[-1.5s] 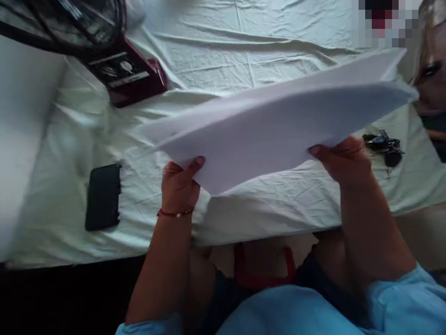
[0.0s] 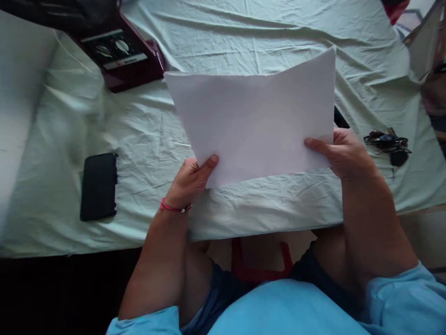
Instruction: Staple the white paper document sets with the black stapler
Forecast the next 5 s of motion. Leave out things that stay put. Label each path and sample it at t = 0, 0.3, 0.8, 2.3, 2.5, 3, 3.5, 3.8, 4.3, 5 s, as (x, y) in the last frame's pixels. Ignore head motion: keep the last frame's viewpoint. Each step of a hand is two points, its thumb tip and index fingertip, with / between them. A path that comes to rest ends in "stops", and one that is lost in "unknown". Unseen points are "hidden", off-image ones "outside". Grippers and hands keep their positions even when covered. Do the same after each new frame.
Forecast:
stack of white paper documents: (259, 123) (261, 124) (266, 130) (268, 124) (269, 130) (265, 131) (267, 129) (274, 124) (269, 126) (274, 121)
left hand: (219, 153)/(225, 156) (228, 153)/(228, 158) (225, 146)/(225, 154) (210, 138)/(206, 158) (219, 148)/(207, 147) (203, 136)/(203, 153) (213, 140)/(212, 154) (229, 157)/(226, 150) (219, 146)/(215, 158) (219, 144)/(207, 164)
right hand: (305, 140)/(305, 138) (313, 129)/(311, 124) (315, 129)/(313, 127) (313, 129)/(315, 126) (313, 131)/(314, 126) (312, 132)/(313, 128) (314, 132)/(315, 125) (318, 130)/(319, 123) (314, 130)/(315, 125) (317, 128)/(319, 124)

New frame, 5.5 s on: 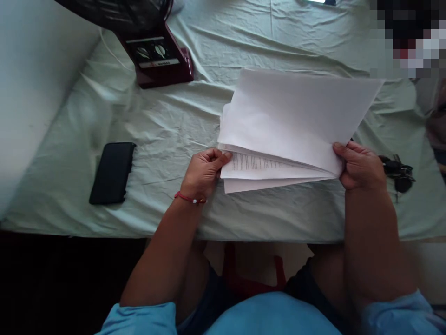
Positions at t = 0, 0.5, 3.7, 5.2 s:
stack of white paper documents: (293, 130) (290, 130) (296, 144) (276, 148)
left hand: (237, 153)/(222, 163) (235, 153)/(226, 156) (238, 161)/(229, 152) (226, 155)/(226, 162)
right hand: (329, 145)/(330, 140) (328, 145)/(328, 140) (318, 162)/(332, 152) (317, 155)/(316, 153)

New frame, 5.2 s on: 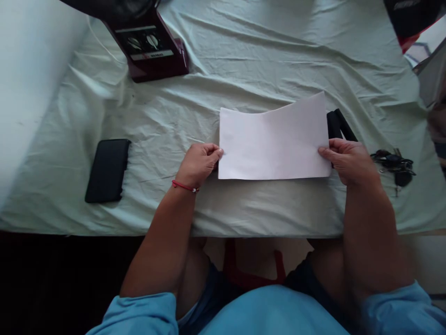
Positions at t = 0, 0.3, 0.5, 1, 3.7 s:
stack of white paper documents: (275, 143) (275, 153) (282, 166) (283, 175) (292, 168)
black stapler: (340, 128) (340, 128) (340, 128) (344, 127) (245, 159)
left hand: (224, 151)/(224, 158) (228, 159)/(227, 167) (235, 167)/(231, 178) (234, 173)/(232, 183) (236, 175)/(228, 188)

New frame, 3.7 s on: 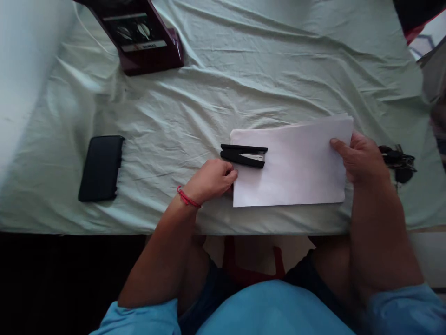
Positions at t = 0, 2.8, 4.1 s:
stack of white paper documents: (291, 165) (301, 141) (303, 164)
right hand: (329, 143)/(328, 136) (341, 143)/(347, 136) unknown

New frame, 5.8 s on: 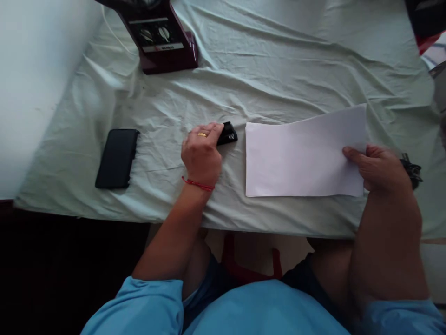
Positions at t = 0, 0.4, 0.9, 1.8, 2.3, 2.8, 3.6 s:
stack of white paper documents: (307, 157) (309, 147) (286, 153) (289, 140) (290, 150) (289, 151) (288, 147)
black stapler: (218, 136) (201, 135) stops
left hand: (211, 140)/(224, 126) (236, 139)/(237, 142) (248, 147)/(240, 151) (238, 139)/(230, 157) (243, 138)/(232, 157) (242, 136)/(238, 147) (244, 143)/(234, 147)
right hand: (339, 151)/(340, 153) (348, 144)/(352, 138) (325, 144)/(327, 136) (328, 144)/(328, 139) (330, 144)/(328, 140) (328, 145)/(327, 139) (330, 140)/(330, 142)

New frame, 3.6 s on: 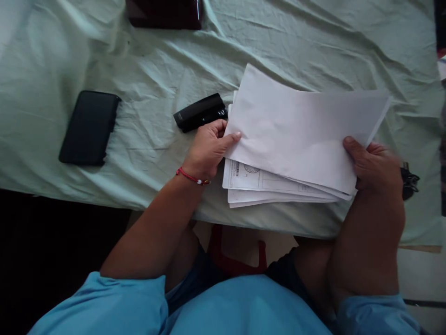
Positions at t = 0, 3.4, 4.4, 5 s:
stack of white paper documents: (296, 141) (305, 121) (298, 143) (294, 134)
left hand: (250, 130)/(238, 133) (246, 130)/(244, 138) (251, 137)/(252, 129) (243, 123)/(245, 133)
right hand: (342, 139)/(340, 142) (344, 140)/(348, 136) (347, 145)/(354, 138) (339, 148)/(346, 142)

